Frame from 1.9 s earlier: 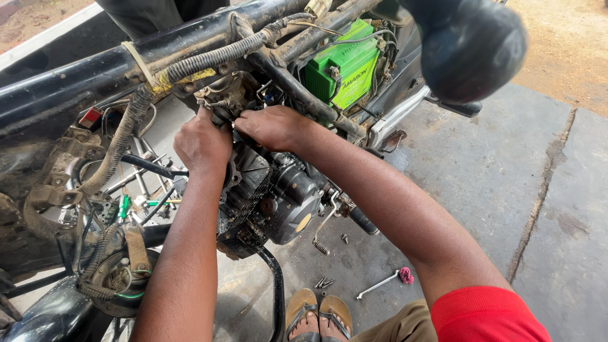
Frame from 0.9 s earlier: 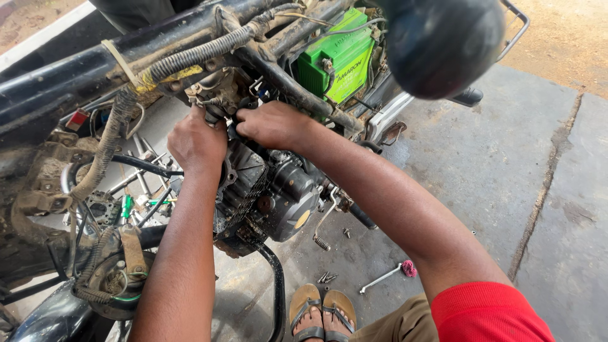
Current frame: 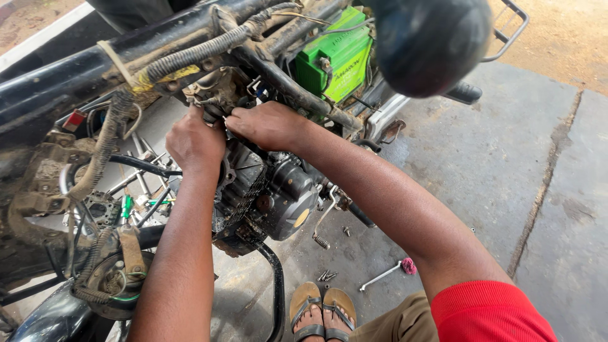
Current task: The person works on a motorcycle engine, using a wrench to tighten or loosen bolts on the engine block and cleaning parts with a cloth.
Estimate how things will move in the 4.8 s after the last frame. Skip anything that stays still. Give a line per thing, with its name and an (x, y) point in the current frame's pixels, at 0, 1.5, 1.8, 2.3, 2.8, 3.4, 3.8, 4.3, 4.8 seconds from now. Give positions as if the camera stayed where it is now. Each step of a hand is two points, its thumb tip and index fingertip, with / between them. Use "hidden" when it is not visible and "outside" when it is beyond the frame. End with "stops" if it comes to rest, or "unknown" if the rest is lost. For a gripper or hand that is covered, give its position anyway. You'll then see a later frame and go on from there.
right hand: (243, 129)/(235, 125) (254, 138)/(249, 139) (245, 132)/(245, 130) (242, 131)/(240, 128) (249, 136)/(247, 132) (256, 140)/(251, 134) (260, 136)/(251, 136) (249, 135)/(249, 132) (249, 134)/(244, 134)

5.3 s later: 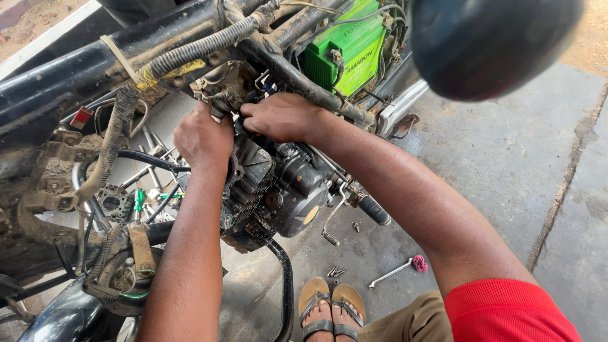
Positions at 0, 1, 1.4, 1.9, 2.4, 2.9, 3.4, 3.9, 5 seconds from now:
right hand: (258, 127)/(260, 127) (254, 129)/(260, 128) (256, 130)/(264, 131) (256, 126)/(248, 122) (257, 127)/(250, 123) (261, 134)/(259, 133) (252, 134)/(260, 133) (252, 129)/(258, 132) (261, 127)/(256, 129)

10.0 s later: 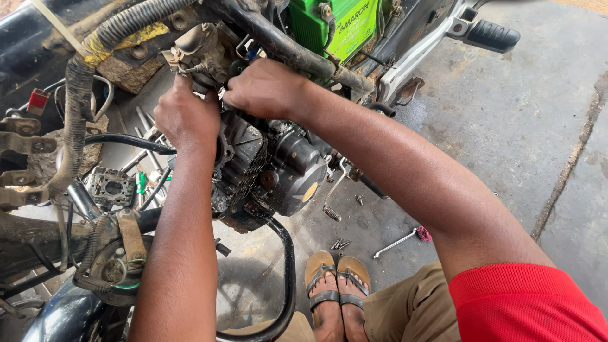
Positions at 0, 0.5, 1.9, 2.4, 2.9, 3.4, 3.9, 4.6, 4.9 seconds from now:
right hand: (240, 96)/(245, 99) (249, 104)/(247, 105) (251, 105)/(242, 99) (258, 104)/(245, 104) (244, 107)/(238, 98) (248, 98)/(245, 100) (249, 101)/(241, 99) stops

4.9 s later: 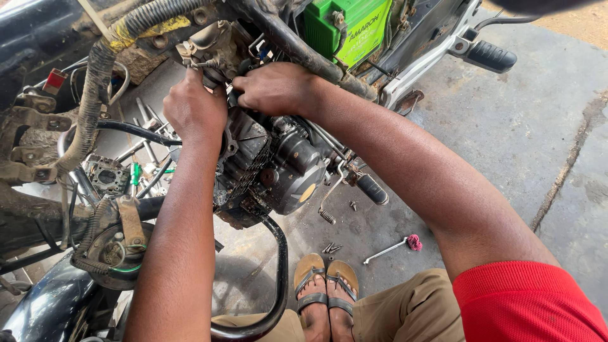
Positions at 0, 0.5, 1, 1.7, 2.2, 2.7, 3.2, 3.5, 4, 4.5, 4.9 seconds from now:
dirty metal carburetor: (209, 50) (211, 49) (219, 48) (222, 52) hidden hidden hidden hidden hidden hidden hidden
left hand: (217, 91)/(199, 82) (221, 88)/(202, 81) (250, 101)/(247, 89) (249, 96)/(244, 91) (243, 98)/(234, 90) (227, 94)/(212, 85) (241, 95)/(220, 88) (233, 89)/(215, 87) (220, 87)/(203, 84) (242, 103)/(226, 86) (227, 92)/(215, 82)
right hand: (254, 104)/(257, 105) (259, 103)/(250, 97) (347, 286)/(341, 266) (286, 315)/(283, 313) (289, 311)/(287, 304) (297, 310)/(289, 300) (301, 312)/(291, 301) (300, 310)/(292, 300) (304, 312)/(293, 300) (302, 313)/(292, 304) (298, 308)/(293, 302)

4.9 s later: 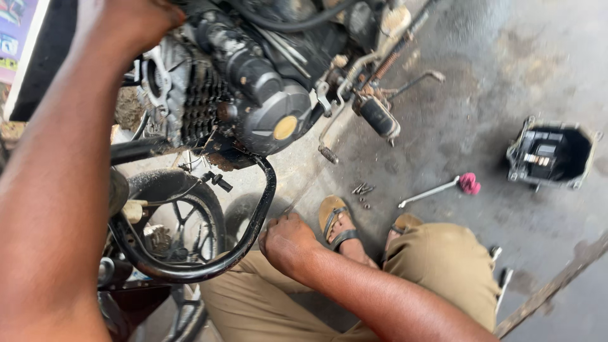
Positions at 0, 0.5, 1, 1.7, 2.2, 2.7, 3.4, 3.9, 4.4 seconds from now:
left hand: (182, 19)/(171, 10) (220, 12)/outside (195, 19)/(181, 4) (193, 22)/(182, 8) (201, 20)/outside (196, 25)/(179, 1) (196, 19)/(188, 4) (204, 22)/(190, 8) (203, 18)/(195, 4)
right hand: (279, 250)/(278, 245) (270, 258)/(270, 238) (275, 259)/(274, 238) (274, 257)/(273, 235) stops

